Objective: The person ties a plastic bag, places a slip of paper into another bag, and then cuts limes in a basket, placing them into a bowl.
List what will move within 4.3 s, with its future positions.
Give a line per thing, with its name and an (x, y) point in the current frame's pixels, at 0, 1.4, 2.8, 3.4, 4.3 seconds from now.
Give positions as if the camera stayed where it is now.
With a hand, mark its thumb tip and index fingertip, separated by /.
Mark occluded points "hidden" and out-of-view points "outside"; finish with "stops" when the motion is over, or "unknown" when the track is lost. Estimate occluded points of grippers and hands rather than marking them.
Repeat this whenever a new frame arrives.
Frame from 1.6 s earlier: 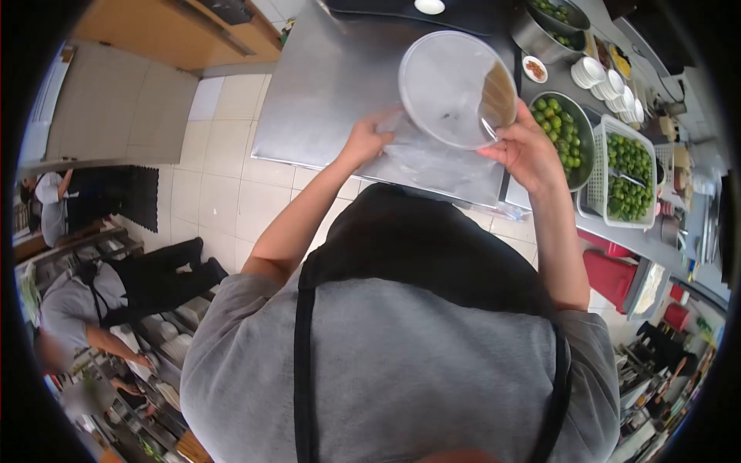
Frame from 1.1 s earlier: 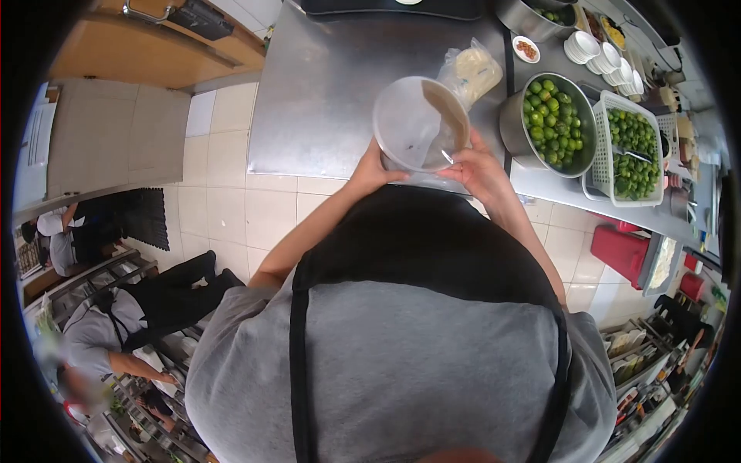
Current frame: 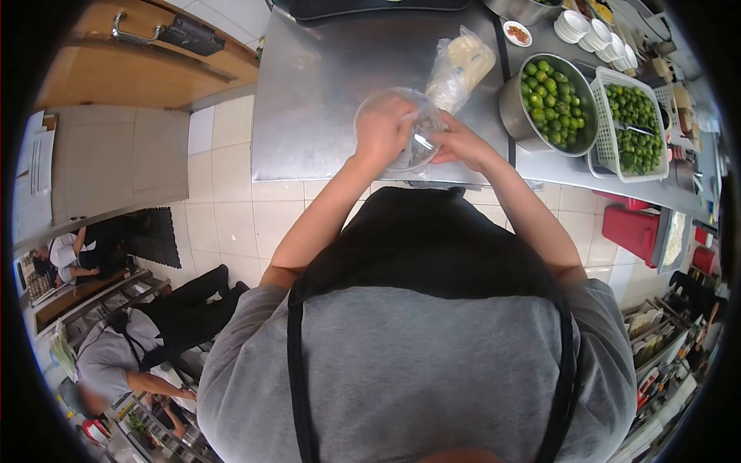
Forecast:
thin clear plastic bag: (419, 156) (352, 123) (374, 137) (421, 126) (421, 102)
left hand: (407, 112)/(412, 106) (272, 83)/(261, 81) (307, 149)/(292, 77) (421, 113)/(424, 110) (430, 122)/(429, 105)
right hand: (427, 135)/(428, 111) (420, 142)/(413, 132) (411, 128)/(400, 121) (391, 121)/(395, 91) (426, 126)/(421, 109)

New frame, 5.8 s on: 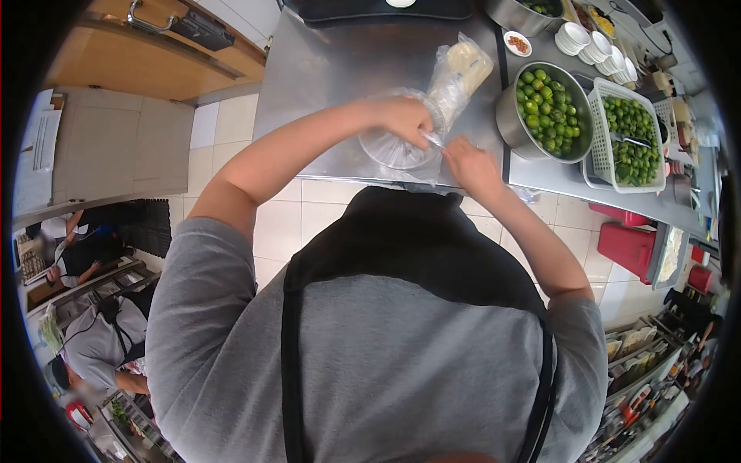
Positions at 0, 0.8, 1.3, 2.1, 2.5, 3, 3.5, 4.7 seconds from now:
thin clear plastic bag: (405, 137) (393, 121) (396, 123) (404, 131) (402, 137) (402, 136) (404, 138) (484, 135)
left hand: (426, 144)/(410, 133) (401, 148)/(405, 142) (404, 144)/(406, 138) (397, 116)/(403, 110) (399, 112)/(405, 105) (402, 119)/(406, 106) (406, 111)/(409, 111) (565, 170)/(561, 164)
right hand: (443, 152)/(454, 152) (406, 103)/(391, 99) (398, 115)/(393, 114) (416, 111)/(415, 109) (405, 123)/(412, 116) (411, 120)/(416, 117) (414, 110)/(416, 105) (659, 165)/(661, 163)

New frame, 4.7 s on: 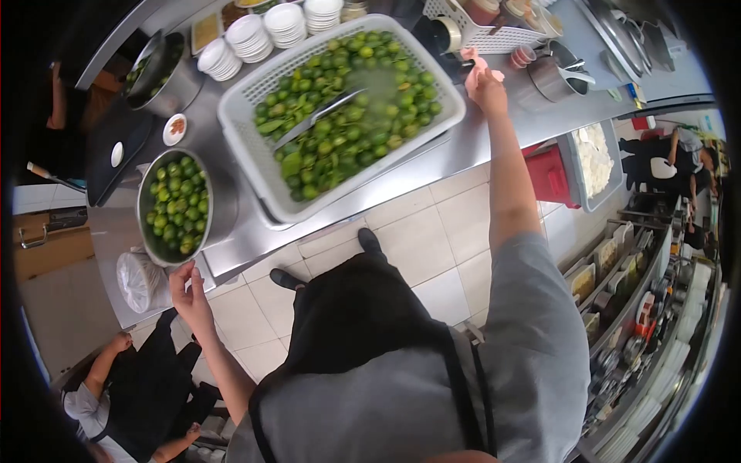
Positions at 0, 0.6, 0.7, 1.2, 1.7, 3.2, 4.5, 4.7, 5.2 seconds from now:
translucent plastic carrier bag: hidden hidden hidden hidden hidden (320, 259) (284, 378) (268, 364) (220, 334)
pink cloth: (479, 65) (539, 111) (501, 100) (492, 108) stops
left hand: (193, 268)/(192, 261) (241, 303)/(239, 300) (249, 318)/(248, 314) (310, 345)/(308, 345) (363, 332)/(360, 332) (350, 304)/(350, 304) (242, 400)/(240, 384) (227, 387)/(226, 370) (215, 340)/(210, 344)
right hand: (476, 76)/(479, 72) (551, 122)/(552, 122) (523, 107)/(529, 104) (330, 284)/(324, 277) (327, 248)/(319, 232) (329, 262)/(331, 261) (302, 332)/(287, 331) (291, 327)/(284, 324) (216, 328)/(220, 319)

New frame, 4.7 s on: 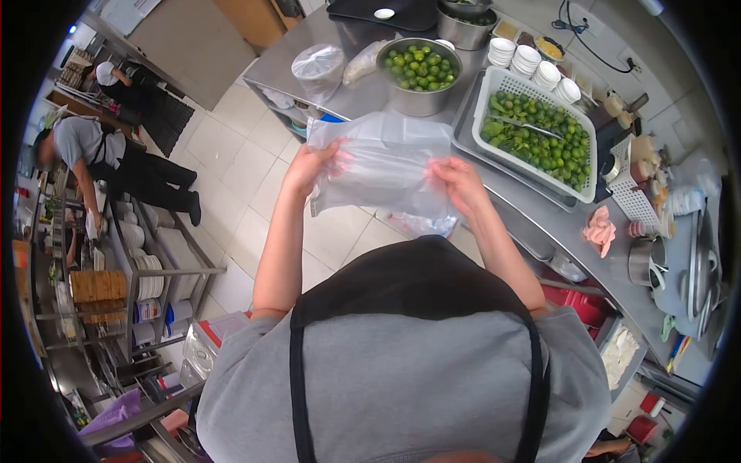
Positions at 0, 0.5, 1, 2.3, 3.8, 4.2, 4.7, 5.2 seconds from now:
round clear plastic container: (318, 71) (318, 71) (318, 71) (315, 66) (303, 63) (298, 67) (306, 60) (306, 60)
thin clear plastic bag: (318, 67) (318, 67) (318, 67) (313, 62) (300, 57) (294, 59) (294, 43) (294, 43)
translucent plastic carrier bag: (382, 166) (382, 124) (342, 111) (344, 120) (293, 45) (283, 52) (283, 58) (267, 49)
small bag of pale food: (365, 61) (365, 61) (365, 61) (365, 61) (365, 61) (365, 61) (373, 44) (288, 18)
left hand: (338, 139)/(346, 137) (378, 117)/(370, 115) (336, 111)/(321, 90) (313, 116)/(336, 103) (287, 29)/(304, 18) (270, 39)/(284, 23) (247, 46)/(255, 37) (251, 31)/(261, 20)
right hand: (433, 164)/(428, 160) (381, 118)/(393, 118) (365, 67)/(362, 63) (308, 54)/(323, 35) (311, 52)/(316, 47) (300, 55)/(303, 50) (350, 62)/(372, 49) (299, 21)/(301, 4)

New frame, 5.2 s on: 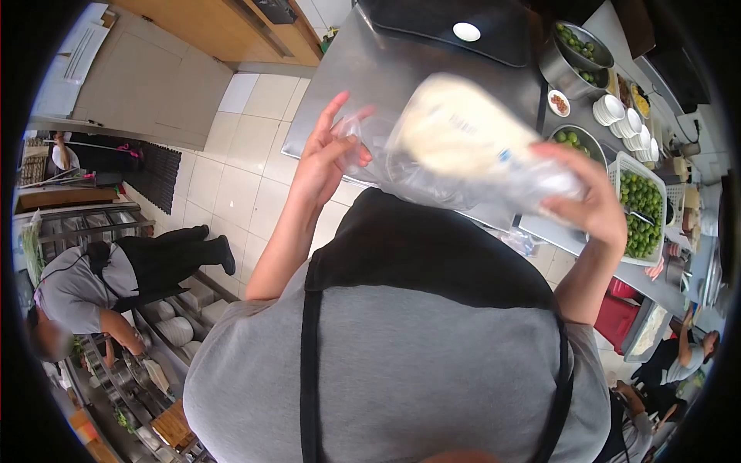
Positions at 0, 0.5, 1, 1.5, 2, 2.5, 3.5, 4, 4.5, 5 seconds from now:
translucent plastic carrier bag: (399, 171) (420, 158) (398, 123) (409, 120) (423, 134) (407, 134) stops
small bag of pale food: (475, 139) (436, 137) (407, 137) stops
white printed paper slip: hidden hidden hidden hidden hidden (701, 210) (680, 218) (680, 219) (675, 213) (654, 196)
left hand: (356, 137)/(352, 95) (402, 193)/(410, 116) (353, 60)/(355, 21) (365, 75)/(376, 48) (468, 103)/(469, 77) (700, 204)/(696, 184) (681, 207)/(680, 202) (681, 208)/(680, 201) (672, 204)/(674, 196) (654, 205)/(654, 196)
right hand: (547, 200)/(537, 144) (364, 181)/(361, 167) (445, 140)/(451, 125) (554, 118)/(555, 104) unknown

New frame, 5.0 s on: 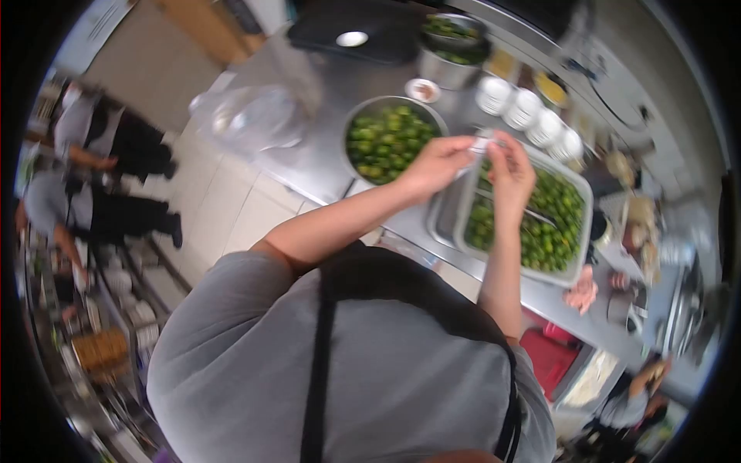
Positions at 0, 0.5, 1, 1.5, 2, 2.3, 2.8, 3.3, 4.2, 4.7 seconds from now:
round clear plastic container: (272, 116) (272, 116) (272, 116) (272, 116) (272, 116) (272, 116) (258, 107) (292, 19) hidden hidden
translucent plastic carrier bag: (252, 118) (252, 118) (251, 109) (253, 114) (232, 111) (244, 111) (244, 95) (284, 8) (315, 14) (341, 27)
small bag of pale food: (229, 123) (229, 123) (229, 123) (229, 123) (229, 123) (229, 123) (225, 98) (267, 5) (293, 25) (312, 40)
white printed paper slip: (482, 144) (264, 93) (253, 135) (255, 128) (220, 121) (220, 121) hidden hidden hidden hidden
left hand: (475, 152)/(486, 145) (220, 120)/(216, 105) (198, 107)/(199, 99) (205, 103)/(200, 88) (213, 82)/(221, 68) (228, 100)/(232, 91) (232, 51)/(234, 45) outside (329, 18)/(326, 12) (483, 189)/(487, 173)
right hand: (489, 143)/(498, 127) (265, 71)/(269, 64) (244, 118)/(248, 110) (253, 117)/(267, 104) (220, 89)/(219, 85) (229, 89)/(228, 88) (245, 81)/(249, 72) (421, 197)/(424, 199) (493, 306)/(500, 304) (546, 321)/(551, 319)

